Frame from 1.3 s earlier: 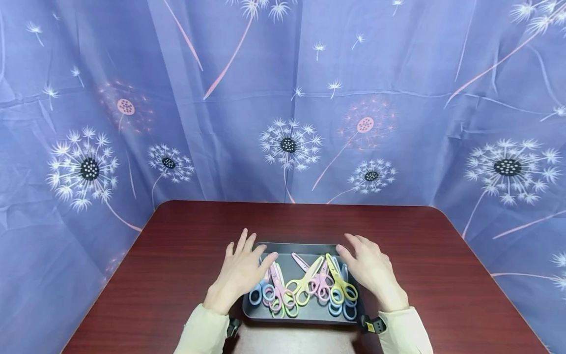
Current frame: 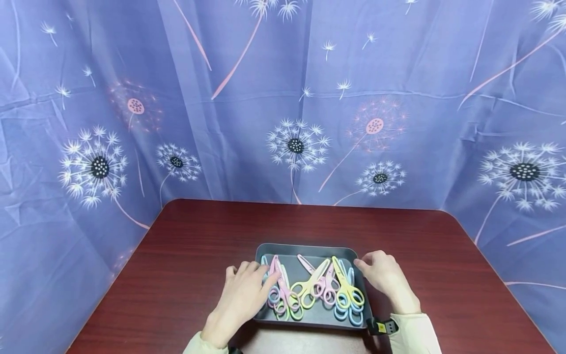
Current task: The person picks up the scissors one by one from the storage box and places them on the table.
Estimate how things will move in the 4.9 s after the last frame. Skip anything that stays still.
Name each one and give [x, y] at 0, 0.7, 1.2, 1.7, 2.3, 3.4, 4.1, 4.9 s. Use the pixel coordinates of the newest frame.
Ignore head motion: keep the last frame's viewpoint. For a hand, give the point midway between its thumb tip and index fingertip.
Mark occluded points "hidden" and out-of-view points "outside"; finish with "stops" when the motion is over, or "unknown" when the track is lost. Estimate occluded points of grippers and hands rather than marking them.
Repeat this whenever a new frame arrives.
light blue scissors: [266, 275] [266, 275] [267, 277] [269, 278] [273, 283] [276, 277] [275, 253] [252, 224]
left hand: [277, 271] [276, 287] [274, 291] [272, 293] [271, 299] [264, 290] [265, 260] [247, 235]
right hand: [361, 264] [362, 271] stops

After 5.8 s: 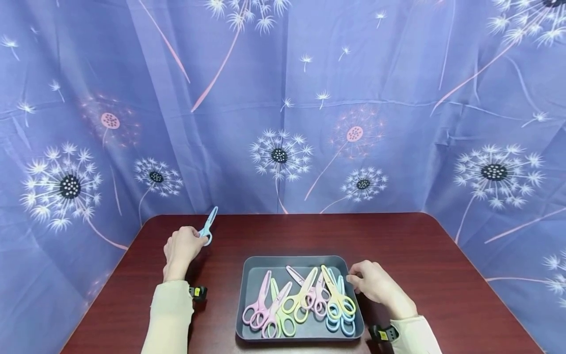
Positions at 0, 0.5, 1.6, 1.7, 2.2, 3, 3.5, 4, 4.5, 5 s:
light blue scissors: [206, 228] [201, 235] [198, 244] [198, 243] [196, 246] [201, 249] stops
left hand: [205, 240] [199, 248] [197, 249] [197, 250] [198, 251] [208, 241] [226, 251] [253, 274] [269, 309] [275, 321]

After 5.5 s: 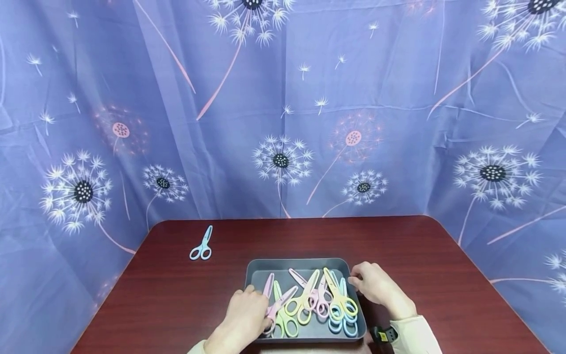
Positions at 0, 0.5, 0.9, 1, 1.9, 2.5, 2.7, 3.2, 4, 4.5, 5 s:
pink scissors: [276, 308] [276, 306] [275, 305] [275, 305] [253, 271] [229, 246] [225, 242] [218, 240] [225, 244] stops
left hand: [269, 318] [268, 317] [265, 316] [265, 315] [247, 283] [227, 256] [224, 252] [220, 250] [225, 255] stops

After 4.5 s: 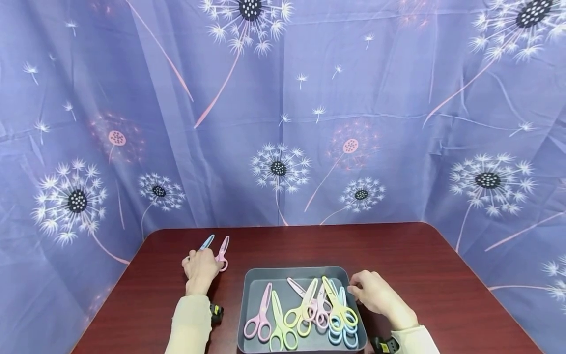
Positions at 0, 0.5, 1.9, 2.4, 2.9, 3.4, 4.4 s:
pink scissors: [262, 315] [262, 315] [262, 315] [262, 315] [262, 315] [262, 315] [268, 304]
left hand: [219, 263] [221, 265] [227, 253] [241, 259] [267, 277] [273, 306] [267, 324]

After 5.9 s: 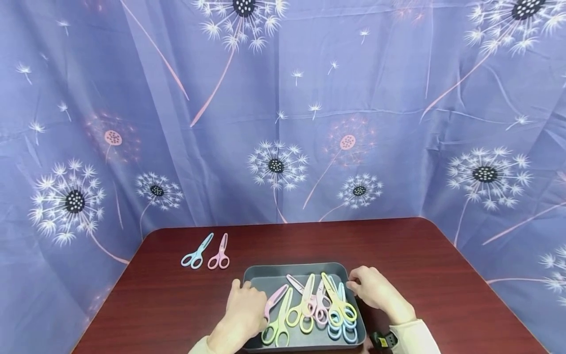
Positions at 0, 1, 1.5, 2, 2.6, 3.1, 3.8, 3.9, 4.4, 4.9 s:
pink scissors: [269, 305] [248, 266] [239, 254] [238, 244] [242, 248] stops
left hand: [262, 314] [244, 282] [239, 267] [239, 257] stops

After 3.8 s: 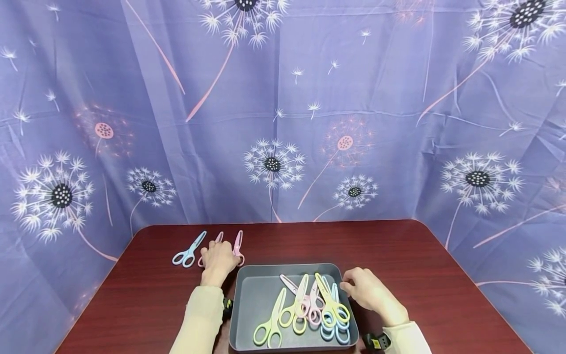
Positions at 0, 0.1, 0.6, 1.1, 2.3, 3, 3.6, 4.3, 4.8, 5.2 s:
light green scissors: [273, 321] [273, 321] [273, 321] [273, 321] [273, 321] [277, 314] [277, 313] [276, 310] [273, 308] [268, 306]
left hand: [237, 259] [237, 259] [236, 259] [236, 256] [263, 283] [277, 325] [276, 331] [268, 321] [266, 315] [263, 312]

